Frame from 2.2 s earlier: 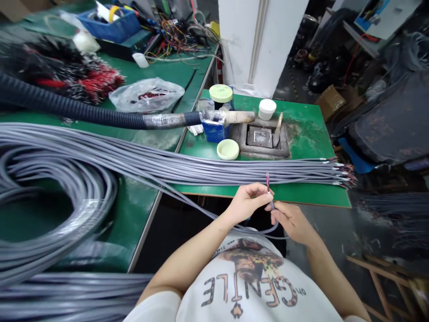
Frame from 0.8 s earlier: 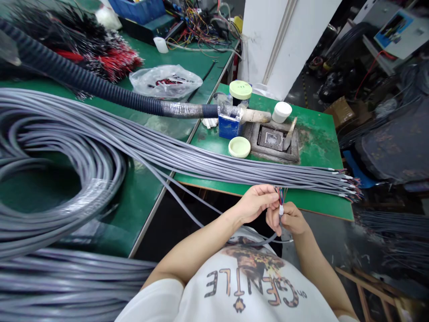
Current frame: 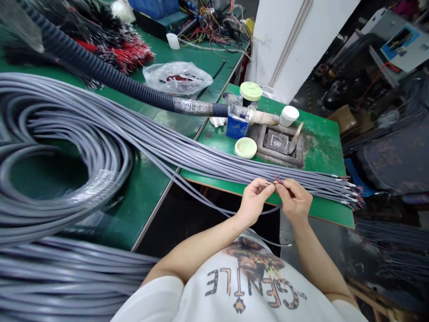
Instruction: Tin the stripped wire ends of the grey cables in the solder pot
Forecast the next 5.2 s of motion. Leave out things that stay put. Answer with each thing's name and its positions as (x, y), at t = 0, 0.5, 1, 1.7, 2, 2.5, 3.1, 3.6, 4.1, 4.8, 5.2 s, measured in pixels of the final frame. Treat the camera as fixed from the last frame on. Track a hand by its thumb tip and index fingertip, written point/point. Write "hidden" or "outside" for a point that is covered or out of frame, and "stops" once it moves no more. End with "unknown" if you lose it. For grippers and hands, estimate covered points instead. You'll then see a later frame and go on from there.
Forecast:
grey cable with stripped wire ends: (267, 212) (264, 202) (270, 194) (279, 193) (279, 192) (279, 192) (271, 204) (267, 216) (268, 216) (263, 216) (261, 213)
left hand: (274, 186)/(270, 188) (264, 186)/(267, 185) (263, 187)/(266, 186) (266, 186)/(267, 187) (266, 186)/(267, 188) (265, 187)/(267, 188) (266, 187)/(267, 187) (275, 180)/(274, 171) (276, 183)/(276, 173) (266, 174)/(280, 181) (275, 188)/(279, 186)
right hand: (278, 187)/(275, 188) (254, 142)/(257, 148) (248, 142)/(251, 146) (287, 140)/(288, 143) (287, 141)/(288, 145) (286, 142)/(287, 145) (285, 151)/(285, 156) (275, 174)/(270, 174) (276, 175)/(271, 174) (269, 191)/(266, 187) (285, 188)/(281, 182)

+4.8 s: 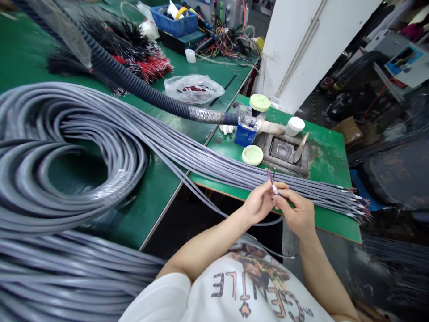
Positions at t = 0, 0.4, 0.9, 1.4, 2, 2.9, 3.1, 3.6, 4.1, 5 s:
grey cable with stripped wire ends: (268, 224) (266, 220) (266, 226) (261, 236) (301, 214) (274, 199) (273, 198) (273, 196) (287, 183) (297, 208)
left hand: (273, 182)/(286, 190) (282, 197)/(285, 195) (281, 199)/(283, 198) (266, 188)/(273, 187) (289, 254)/(302, 245) (276, 209)/(284, 205) stops
right hand: (275, 199)/(272, 195) (291, 197)/(287, 191) (282, 190)/(280, 188) (284, 204)/(275, 200) (305, 154)/(298, 150) (272, 136)/(269, 138) (269, 135)/(266, 139) (268, 136)/(265, 139) (306, 135)/(301, 137) unknown

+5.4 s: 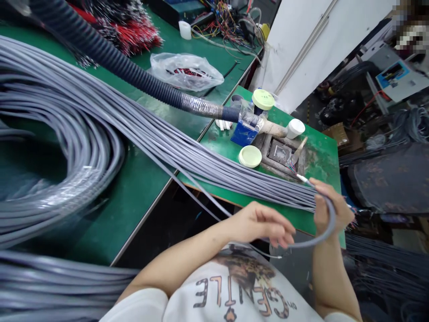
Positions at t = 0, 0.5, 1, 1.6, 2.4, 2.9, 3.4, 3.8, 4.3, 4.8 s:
grey cable with stripped wire ends: (305, 244) (267, 253) (269, 253) (271, 239) (271, 228) (277, 212) (276, 209) (279, 209) (277, 247) (276, 256)
left hand: (287, 238)/(297, 238) (289, 217)/(283, 224) (285, 207)/(277, 205) (284, 210)/(278, 211) (283, 206)/(277, 207) (269, 199)/(271, 196) (268, 198)/(271, 195) (267, 197)/(270, 195) (272, 199)/(273, 195) (284, 212)/(282, 206)
right hand: (315, 194)/(314, 187) (284, 225)/(281, 223) (278, 225)/(274, 231) (282, 211)/(278, 209) (284, 203)/(282, 204) (297, 156)/(302, 163) (287, 155)/(290, 159) (289, 154)/(292, 160) (289, 190)/(288, 171) (282, 203)/(283, 178)

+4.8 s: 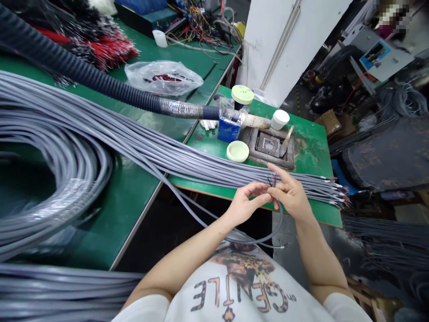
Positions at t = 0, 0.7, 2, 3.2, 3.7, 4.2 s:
grey cable with stripped wire ends: (267, 238) (266, 236) (267, 215) (276, 194) (275, 193) (273, 192)
left hand: (271, 197)/(270, 191) (271, 189)/(265, 192) (274, 184)/(271, 184) (259, 184)/(262, 178) stops
right hand: (268, 189)/(268, 165) (264, 199)/(265, 173) (275, 181)/(276, 187) (275, 148)/(280, 151) (271, 147)/(276, 148) (271, 146)/(277, 147)

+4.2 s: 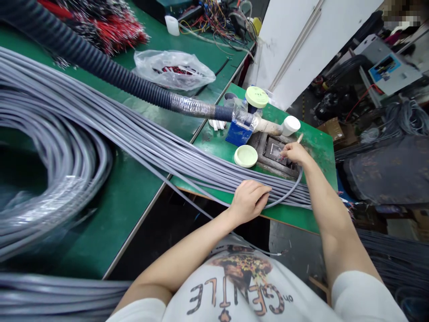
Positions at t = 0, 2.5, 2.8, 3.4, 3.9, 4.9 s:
grey cable with stripped wire ends: (278, 201) (271, 255) (273, 263) (279, 256) (279, 261) (278, 257)
left hand: (267, 196)/(272, 190) (342, 280)/(324, 249) (292, 211)/(284, 206) (295, 211)/(287, 208) (289, 212)/(282, 209) (287, 209)/(283, 208)
right hand: (279, 153)/(285, 155) (288, 233)/(280, 228) (285, 237)/(278, 233) (291, 230)/(284, 235) (291, 227)/(283, 229) (289, 226)/(283, 228)

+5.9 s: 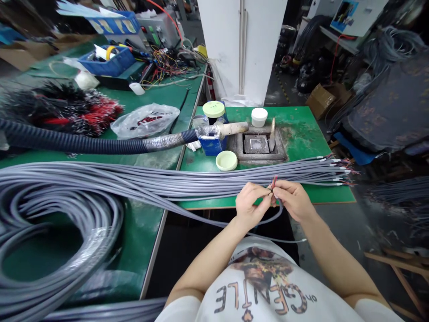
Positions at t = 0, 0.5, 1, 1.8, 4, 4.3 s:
grey cable with stripped wire ends: (267, 221) (266, 222) (263, 216) (257, 207) hidden (272, 195)
left hand: (271, 196)/(273, 195) (272, 196)/(274, 197) (265, 187)/(263, 188) (244, 187)/(248, 185) stops
right hand: (272, 190)/(269, 191) (275, 188)/(273, 192) (270, 189)/(270, 188) (231, 153)/(231, 152) unknown

